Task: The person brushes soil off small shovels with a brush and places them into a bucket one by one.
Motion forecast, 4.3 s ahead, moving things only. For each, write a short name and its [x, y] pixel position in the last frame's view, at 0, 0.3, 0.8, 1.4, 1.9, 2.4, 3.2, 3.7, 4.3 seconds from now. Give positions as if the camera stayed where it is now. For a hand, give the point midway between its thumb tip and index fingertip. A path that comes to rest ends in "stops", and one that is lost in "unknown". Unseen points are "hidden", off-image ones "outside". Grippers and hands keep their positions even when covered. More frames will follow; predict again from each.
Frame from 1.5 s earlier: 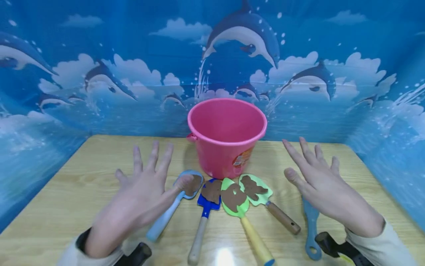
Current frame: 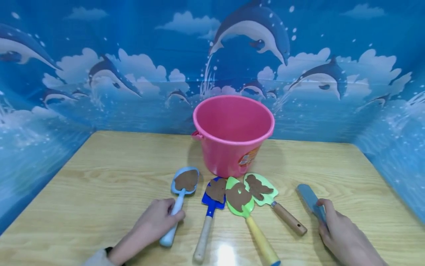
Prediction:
light blue plastic shovel: [180, 199] [186, 206] [187, 218] [194, 220] [194, 222] stops
grey-blue brush: [318, 210] [296, 190] [223, 208] [229, 188] [228, 190] [228, 192] [226, 197] [220, 207] [224, 202]
brown clump of soil: [186, 180] [193, 185] [190, 190] [200, 200] [200, 202] [202, 204] [200, 207] [199, 213] [196, 210]
left hand: [179, 217] [188, 224] [192, 239] [196, 248] [196, 249] [196, 250] [196, 248] [195, 251] [194, 252]
right hand: [317, 211] [294, 190] [228, 214] [231, 197] [230, 199] [229, 198] [228, 199] [223, 213] [229, 208]

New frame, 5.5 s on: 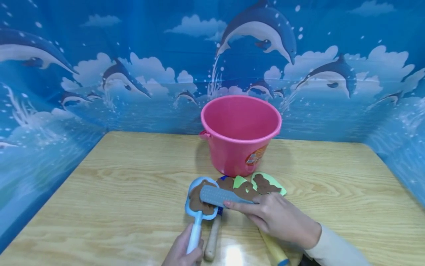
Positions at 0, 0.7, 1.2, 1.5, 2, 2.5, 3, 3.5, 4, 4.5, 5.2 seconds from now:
grey-blue brush: [230, 199] [229, 197] [227, 200] [223, 211] [223, 203] [229, 192] [224, 204] [231, 188] [229, 193] [227, 198] [225, 203]
brown clump of soil: [197, 199] [197, 199] [197, 202] [209, 193] [211, 189] [207, 203] [211, 191] [209, 203] [208, 205] [205, 207] [193, 196]
right hand: [233, 209] [233, 207] [233, 208] [230, 218] [228, 213] [232, 202] [229, 214] [231, 200] [232, 201] [231, 208] [229, 210]

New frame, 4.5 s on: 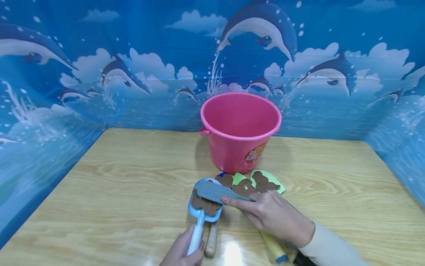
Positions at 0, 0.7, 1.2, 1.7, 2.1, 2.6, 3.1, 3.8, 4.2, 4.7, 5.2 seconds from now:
light blue plastic shovel: [201, 218] [196, 214] [192, 211] [193, 212] [194, 213] [195, 213] [194, 215] [199, 216] [199, 217] [199, 218] [198, 220]
grey-blue brush: [226, 195] [224, 199] [230, 192] [228, 195] [236, 181] [228, 192] [224, 202] [231, 184] [225, 203] [226, 193] [225, 203]
brown clump of soil: [205, 204] [192, 193] [194, 190] [194, 192] [199, 192] [195, 193] [196, 186] [203, 195] [201, 198] [198, 201] [202, 186]
right hand: [231, 205] [229, 206] [234, 198] [232, 205] [237, 193] [234, 200] [231, 208] [234, 197] [231, 211] [231, 205] [231, 211]

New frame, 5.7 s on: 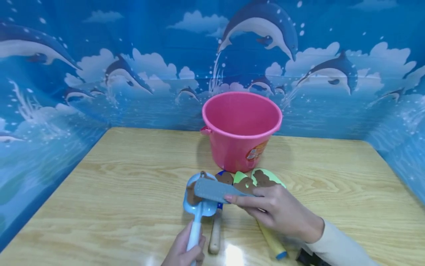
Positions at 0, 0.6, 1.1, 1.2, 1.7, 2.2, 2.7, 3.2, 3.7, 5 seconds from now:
light blue plastic shovel: [198, 214] [199, 215] [196, 211] [194, 209] [196, 212] [189, 210] [185, 210] [183, 208] stops
grey-blue brush: [228, 194] [227, 197] [228, 181] [227, 186] [219, 181] [214, 195] [209, 186] [207, 178] [203, 190] [205, 166]
brown clump of soil: [192, 194] [192, 193] [194, 191] [190, 189] [191, 190] [196, 179] [187, 192] [185, 186] [182, 175] [181, 171]
left hand: [203, 246] [203, 247] [201, 243] [199, 241] [200, 243] [194, 239] [192, 240] [189, 240] [188, 237] [187, 236]
right hand: [233, 204] [231, 204] [230, 194] [230, 196] [222, 190] [216, 203] [214, 193] [208, 190] [207, 196] [206, 174]

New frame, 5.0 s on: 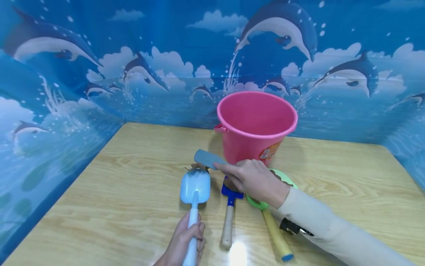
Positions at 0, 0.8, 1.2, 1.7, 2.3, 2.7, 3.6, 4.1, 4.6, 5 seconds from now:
grey-blue brush: [220, 163] [216, 174] [211, 192] [222, 192] [240, 163] [220, 193] [229, 176] [228, 179] [223, 189] [227, 185]
brown clump of soil: [198, 168] [208, 164] [213, 162] stops
right hand: [220, 171] [217, 182] [215, 196] [226, 199] [243, 174] [225, 199] [236, 186] [234, 186] [230, 195] [232, 192]

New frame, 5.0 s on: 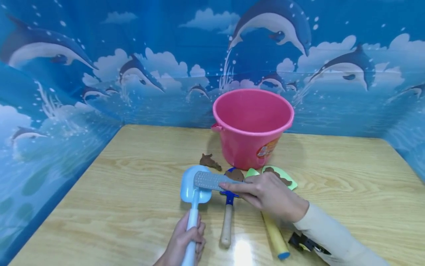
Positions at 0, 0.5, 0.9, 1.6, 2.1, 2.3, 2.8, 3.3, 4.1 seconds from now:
light blue plastic shovel: [195, 202] [197, 203] [194, 203] [199, 205] [199, 210] [201, 207] stops
grey-blue brush: [223, 183] [223, 182] [224, 183] [226, 176] [217, 199] [219, 192] [231, 164] [215, 197] [219, 191]
right hand: [229, 191] [229, 189] [230, 190] [230, 185] [222, 205] [224, 197] [234, 175] [220, 203] [225, 195]

